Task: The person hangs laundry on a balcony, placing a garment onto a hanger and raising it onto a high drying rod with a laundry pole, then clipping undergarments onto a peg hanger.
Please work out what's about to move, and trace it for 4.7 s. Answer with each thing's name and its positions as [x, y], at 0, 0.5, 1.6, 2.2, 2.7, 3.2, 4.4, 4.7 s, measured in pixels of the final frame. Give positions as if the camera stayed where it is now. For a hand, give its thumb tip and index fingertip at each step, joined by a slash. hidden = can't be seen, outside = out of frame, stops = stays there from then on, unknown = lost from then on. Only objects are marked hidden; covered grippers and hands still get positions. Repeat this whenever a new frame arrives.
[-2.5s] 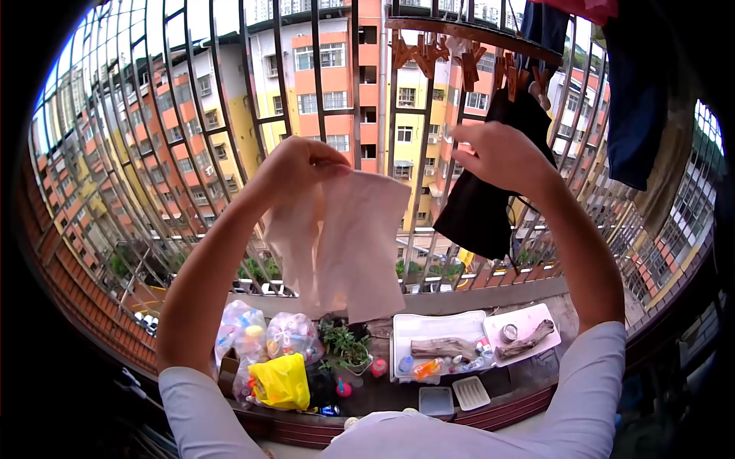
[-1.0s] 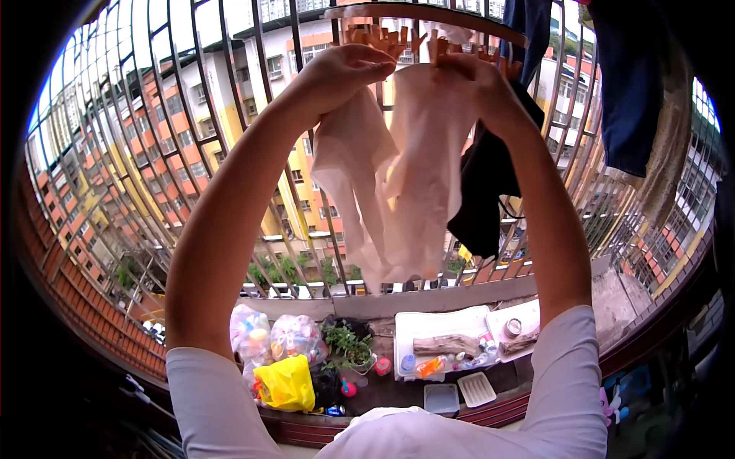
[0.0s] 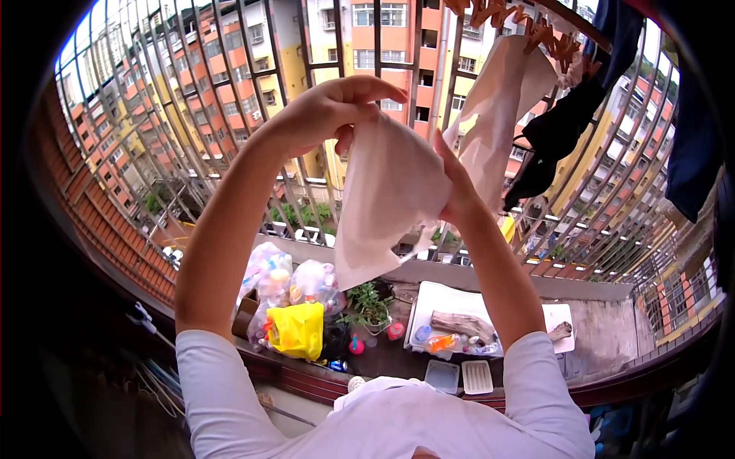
pale pink seamless bra: [388, 195] [355, 234] [371, 229] [453, 247] [523, 257] [592, 211] [551, 147] [556, 146]
round orange peg hanger: [534, 21] [534, 21] [534, 21] [534, 21] [534, 21] [615, 41] [591, 21] [600, 23]
left hand: [374, 111]/[399, 100] [297, 204]/[336, 218] [338, 191]/[335, 180] [443, 227]/[438, 200] [544, 195]/[542, 192] [624, 151]/[619, 142] [590, 50]/[575, 38] [577, 38]/[564, 28]
right hand: [436, 134]/[397, 142] [367, 189]/[361, 174] [410, 188]/[407, 176] [464, 216]/[464, 206] [646, 108]/[634, 104] [659, 72]/[639, 64] [608, 34]/[584, 36] [603, 40]/[579, 43]

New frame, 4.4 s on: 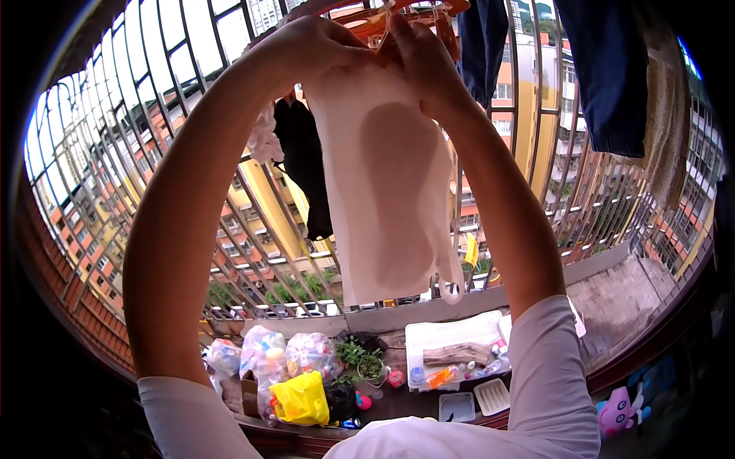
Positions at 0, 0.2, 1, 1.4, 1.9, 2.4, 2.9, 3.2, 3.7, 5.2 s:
pale pink seamless bra: [385, 184] [390, 180] [415, 180] [409, 189] [409, 182] [427, 175] [436, 181] [432, 188] [419, 183] hidden
round orange peg hanger: [373, 23] [374, 19] [361, 55] [352, 41] [376, 22] [383, 27] [383, 29] [381, 28] [374, 27] hidden
left hand: [372, 59]/[365, 56] [365, 54]/[361, 50] [385, 171]/[344, 121] [385, 160]/[364, 120] [388, 150]/[384, 136] [425, 149]/[416, 136] [442, 95]/[435, 87] [419, 82]/[423, 77] [412, 90]/[392, 68] outside
right hand: [403, 19]/[387, 41] [383, 36]/[376, 56] [403, 59]/[393, 50] [450, 130]/[442, 105] [472, 36]/[472, 39] [463, 8]/[448, 13] [467, 6]/[455, 2] [451, 12]/[441, 31] [421, 15]/[400, 30] outside

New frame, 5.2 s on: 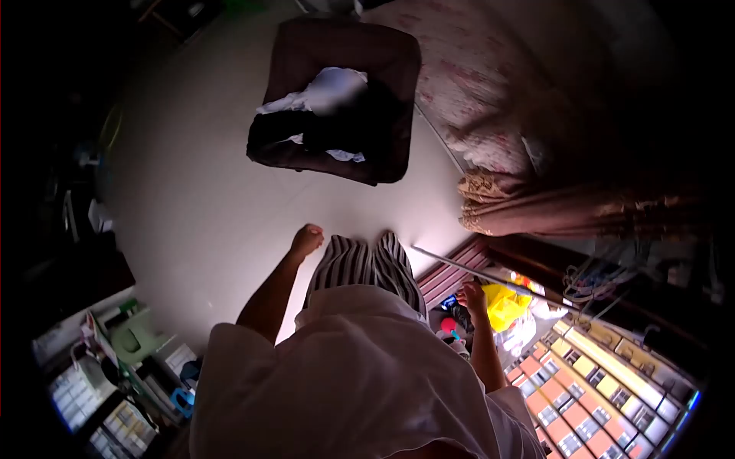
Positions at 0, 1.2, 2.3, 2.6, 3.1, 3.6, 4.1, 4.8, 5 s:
pale mauve padded bra: [293, 101] [331, 16] outside outside outside outside outside outside outside
left hand: [323, 235]/[322, 232] [338, 21]/[336, 23] outside/[408, 458] [441, 451]/[442, 446] outside outside outside outside outside
right hand: [465, 286]/[462, 285] [391, 234]/[388, 237] outside outside outside outside outside outside outside

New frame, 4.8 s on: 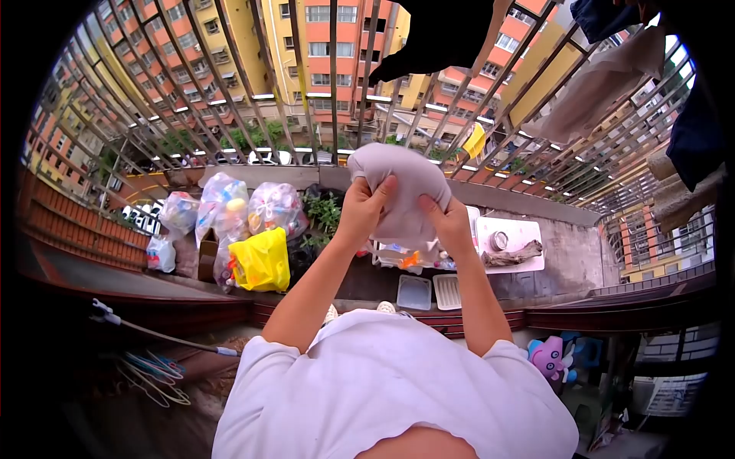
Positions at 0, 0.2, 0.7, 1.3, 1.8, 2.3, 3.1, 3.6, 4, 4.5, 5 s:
pale mauve padded bra: [400, 193] [407, 195] [415, 243] [407, 232] [402, 260] [387, 237] [387, 238] [392, 232] [398, 235] [405, 231] [432, 240]
left hand: [391, 181]/[392, 178] [393, 179]/[392, 170] [407, 231]/[419, 227] [375, 218]/[379, 205] [404, 256]/[416, 226] [390, 238]/[391, 213] [391, 232]/[389, 213] [370, 245]/[384, 209] [387, 247]/[394, 213] [395, 246]/[399, 213] [390, 239]/[396, 217]
right hand: [429, 197]/[427, 190] [437, 181]/[437, 172] [444, 179]/[428, 183] [458, 213]/[468, 227] [426, 219]/[436, 226] [421, 252]/[423, 233] [419, 243]/[427, 239] [432, 233]/[433, 215] [423, 222]/[437, 216] [427, 256]/[432, 235] [461, 217]/[460, 222]

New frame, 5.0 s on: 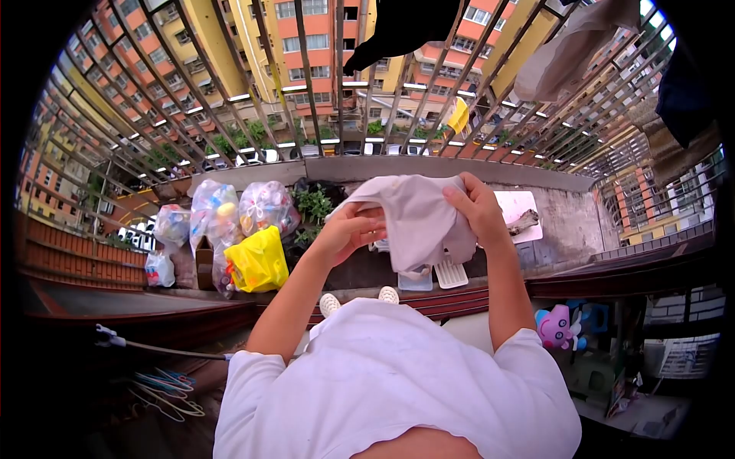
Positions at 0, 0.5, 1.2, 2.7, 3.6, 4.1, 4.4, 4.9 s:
pale mauve padded bra: [419, 218] [379, 232] [380, 211] [499, 199] [546, 32] outside outside outside
left hand: [376, 223]/[380, 200] [393, 213]/[410, 202] [336, 181]/[361, 179] [538, 162]/[530, 146] outside unknown
right hand: [445, 192]/[445, 197] [411, 183]/[392, 167] [425, 231]/[412, 218] [595, 113]/[585, 99] unknown

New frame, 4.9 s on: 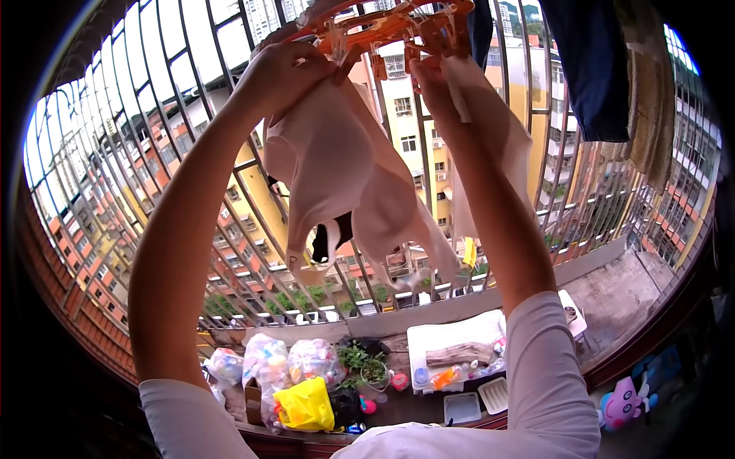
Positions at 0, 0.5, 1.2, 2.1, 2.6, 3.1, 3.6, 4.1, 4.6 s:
pale pink seamless bra: [494, 143] [494, 143] [494, 143] [494, 143] [413, 167] [373, 178] stops
pale mauve padded bra: [345, 166] [319, 170] [396, 202] [371, 206] [333, 202] [339, 161] [424, 131] [399, 118] [397, 113]
round orange peg hanger: [373, 23] [350, 38] [350, 38] [350, 38] [350, 38] [350, 38] [359, 28] [343, 30] [334, 31]
left hand: [330, 67]/[323, 63] [307, 72]/[305, 68] [381, 169]/[391, 132] [347, 195]/[349, 161] [338, 162]/[341, 156] [383, 95]/[389, 84] [415, 86]/[415, 81] [390, 62]/[379, 59] [381, 44]/[376, 41]
right hand: [407, 64]/[411, 57] [359, 174]/[352, 162] [412, 157]/[403, 150] [381, 199]/[376, 184] [407, 117]/[417, 87] [438, 72]/[429, 78] [411, 32]/[415, 29] [392, 38]/[397, 33] [389, 40]/[404, 34]

